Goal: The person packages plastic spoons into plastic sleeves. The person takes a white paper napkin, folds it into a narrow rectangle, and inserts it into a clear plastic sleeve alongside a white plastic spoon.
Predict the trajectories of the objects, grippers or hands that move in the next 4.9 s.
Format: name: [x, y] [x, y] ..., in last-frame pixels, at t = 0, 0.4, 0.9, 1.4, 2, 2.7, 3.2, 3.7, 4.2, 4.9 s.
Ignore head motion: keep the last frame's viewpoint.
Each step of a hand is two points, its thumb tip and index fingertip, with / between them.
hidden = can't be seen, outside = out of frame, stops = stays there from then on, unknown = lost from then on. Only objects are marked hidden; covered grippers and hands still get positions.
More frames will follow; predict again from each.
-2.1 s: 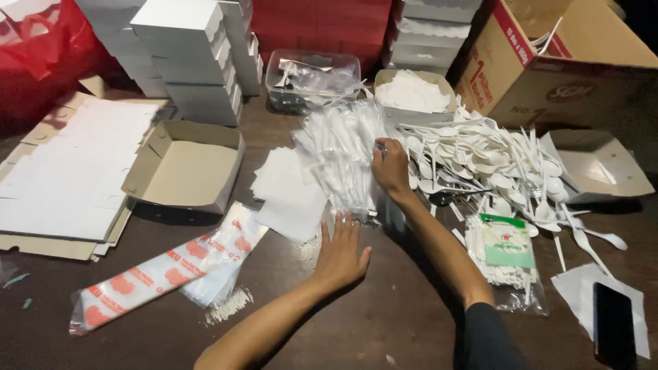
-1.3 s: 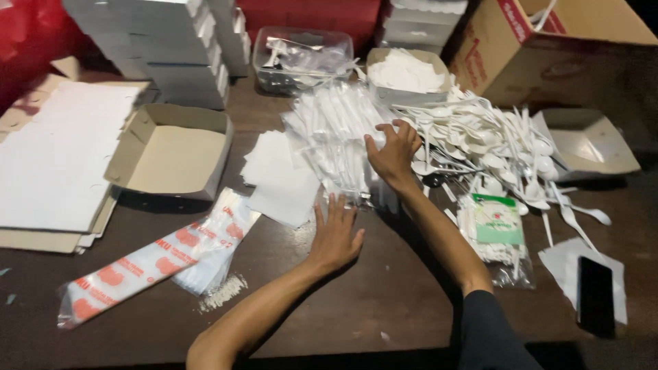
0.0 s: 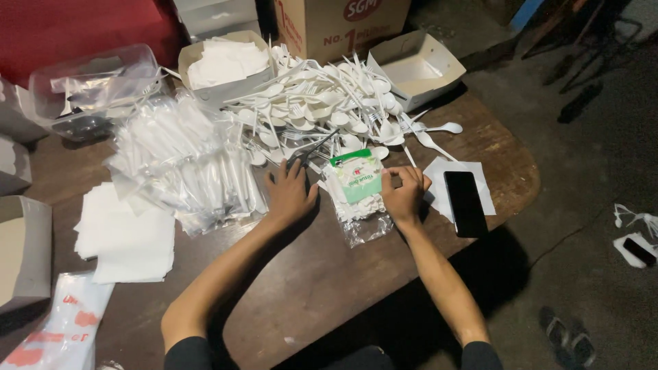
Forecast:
black plastic spoon: hidden [325, 179] [247, 255] [228, 287] [203, 277] [203, 277] [203, 277] [203, 277] [208, 291] [206, 290]
black plastic fork: hidden hidden hidden hidden hidden hidden [300, 185] [257, 211] [222, 272] [222, 274]
left hand: [315, 185]/[304, 169] [312, 207]/[309, 197] [240, 268]/[238, 257] [234, 288]/[228, 278] [272, 229]/[260, 204] [273, 230]/[268, 203] [274, 243]/[269, 205] [254, 226]/[239, 227] [205, 269]/[188, 255] [212, 284]/[199, 269]
right hand: [386, 171]/[386, 174] [342, 186]/[354, 163] [277, 244]/[285, 240] [269, 267]/[270, 257] [289, 170]/[291, 167] [276, 152]/[283, 149] [275, 161]/[279, 157] [261, 185]/[256, 182] [235, 265]/[235, 261] [239, 271]/[237, 262]

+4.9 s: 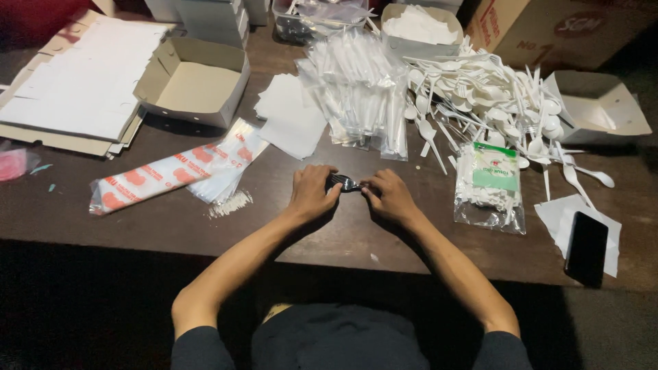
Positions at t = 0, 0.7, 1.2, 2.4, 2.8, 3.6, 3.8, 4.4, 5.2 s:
black plastic spoon: [344, 184] hidden hidden [352, 201] [352, 201] [371, 195] [364, 184] [385, 203] [383, 209]
black plastic fork: [349, 185] hidden hidden [358, 199] [363, 196] [368, 192] [362, 182] [382, 201] [380, 206]
white paper napkin: [294, 131] [299, 131] [305, 132] [398, 172] [387, 186] [411, 212] [410, 211] [383, 219] [379, 217]
left hand: [340, 186]/[336, 171] [300, 157]/[299, 159] [301, 139]/[299, 137] [348, 157]/[371, 152] [374, 161]/[384, 152] [346, 199]/[358, 190] [335, 195]/[347, 181] [366, 199]/[370, 197] [373, 206]/[373, 197]
right hand: [362, 190]/[363, 183] [325, 160]/[327, 157] [318, 147]/[316, 130] [440, 162]/[443, 138] [414, 171]/[419, 165] [432, 198]/[433, 181] [429, 197]/[430, 181] [389, 192]/[394, 178] [386, 211]/[385, 207]

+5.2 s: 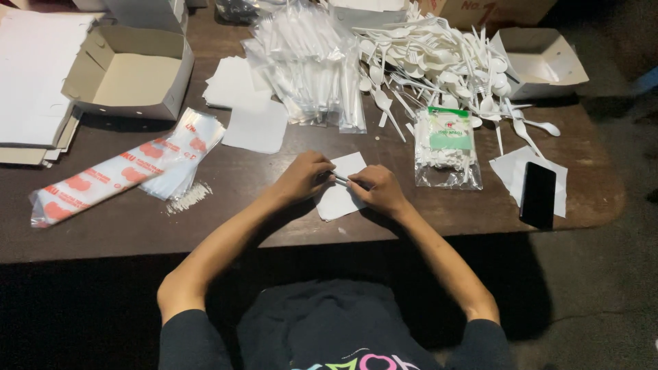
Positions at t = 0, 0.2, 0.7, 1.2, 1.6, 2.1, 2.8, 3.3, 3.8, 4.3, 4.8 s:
left hand: [335, 180]/[334, 171] [335, 182]/[333, 171] [323, 165]/[317, 159] [329, 170]/[319, 166] [334, 175]/[332, 166] [337, 178]/[333, 174] [332, 182]/[328, 180] [329, 185]/[326, 184] [341, 183]/[336, 172] [333, 179]/[332, 173] [324, 176]/[325, 161]
right hand: [348, 182]/[347, 178] [348, 185]/[350, 182] [349, 184]/[352, 179] [351, 181]/[354, 175] [350, 179]/[353, 178] [350, 166]/[360, 154] [354, 185]/[352, 183] [345, 194]/[351, 192] [349, 184]/[351, 179] [348, 180]/[350, 173] [346, 171]/[342, 167]

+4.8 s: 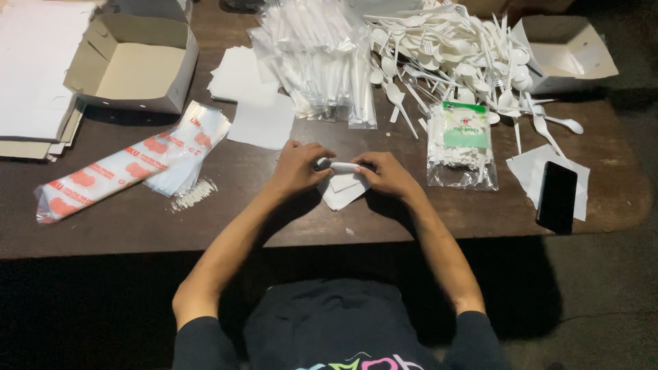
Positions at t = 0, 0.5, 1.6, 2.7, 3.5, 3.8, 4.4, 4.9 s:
white paper napkin: [343, 182] [340, 182] [340, 179] [339, 174] [333, 181] [335, 177] [332, 174] [331, 172]
left hand: [331, 174]/[333, 158] [325, 176]/[334, 159] [335, 173]/[337, 166] [329, 179]/[327, 165] [331, 184]/[337, 172] [332, 184]/[337, 168] [331, 184]/[333, 177] [331, 180]/[332, 174]

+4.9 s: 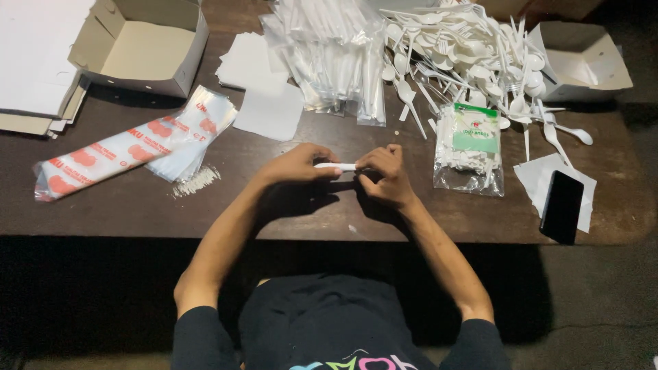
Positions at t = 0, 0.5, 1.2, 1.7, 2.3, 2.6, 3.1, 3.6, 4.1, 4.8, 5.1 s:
white paper napkin: [338, 166] [345, 166] [350, 163] [350, 162] [348, 157] [350, 156] [346, 161] [352, 164] stops
clear plastic sleeve: hidden hidden hidden hidden hidden hidden hidden [195, 139] [197, 145] [267, 128] [334, 134]
left hand: [338, 175]/[338, 169] [342, 170]/[334, 164] [340, 169]/[341, 159] [349, 165]/[347, 160] [349, 161]/[348, 149] [345, 160]/[344, 155] [326, 147]/[324, 145] [202, 151]/[196, 144] [202, 165]/[192, 153] [245, 128]/[245, 125] [304, 119]/[303, 112]
right hand: [358, 173]/[358, 171] [352, 170]/[351, 154] [352, 170]/[351, 156] [358, 166]/[349, 159] [359, 168]/[351, 158] [359, 163]/[353, 155] [357, 166]/[356, 157] [290, 153]/[294, 153] [223, 166]/[210, 139] [296, 136]/[288, 121] [362, 127]/[358, 130]

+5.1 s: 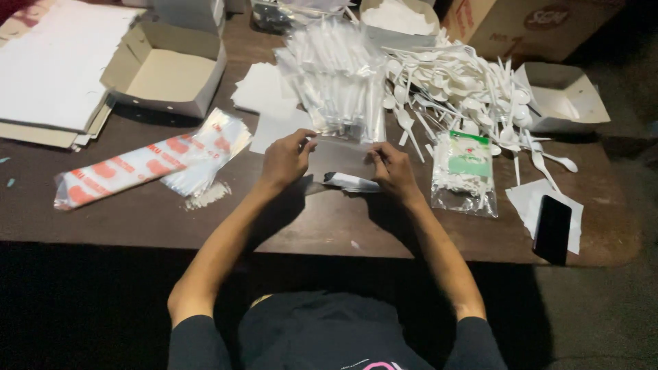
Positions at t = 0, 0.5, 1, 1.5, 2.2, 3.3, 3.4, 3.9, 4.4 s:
black plastic fork: [330, 178] hidden hidden hidden hidden [446, 99] [459, 106] [433, 118] [402, 127]
white paper napkin: [355, 183] [355, 183] [355, 183] [355, 183] [343, 182] [414, 122] [422, 124] [396, 132] [377, 140]
clear plastic sleeve: [342, 157] [362, 150] [362, 160] [361, 165] [354, 161] [358, 159] [358, 160] [358, 162] [348, 161]
left hand: [315, 143]/[314, 136] [367, 162]/[368, 148] [360, 154]/[351, 157] [361, 154]/[354, 152] [355, 151]/[351, 149] [357, 152]/[352, 150] [358, 153]/[353, 151] [361, 149]/[356, 149] [358, 146]/[353, 142]
right hand: [368, 151]/[364, 154] [371, 153]/[369, 163] [375, 157]/[376, 145] [377, 161]/[372, 154] [345, 186]/[349, 181] [418, 113]/[436, 103] [435, 116]/[454, 110] [412, 123]/[429, 119] [381, 136]/[397, 128]

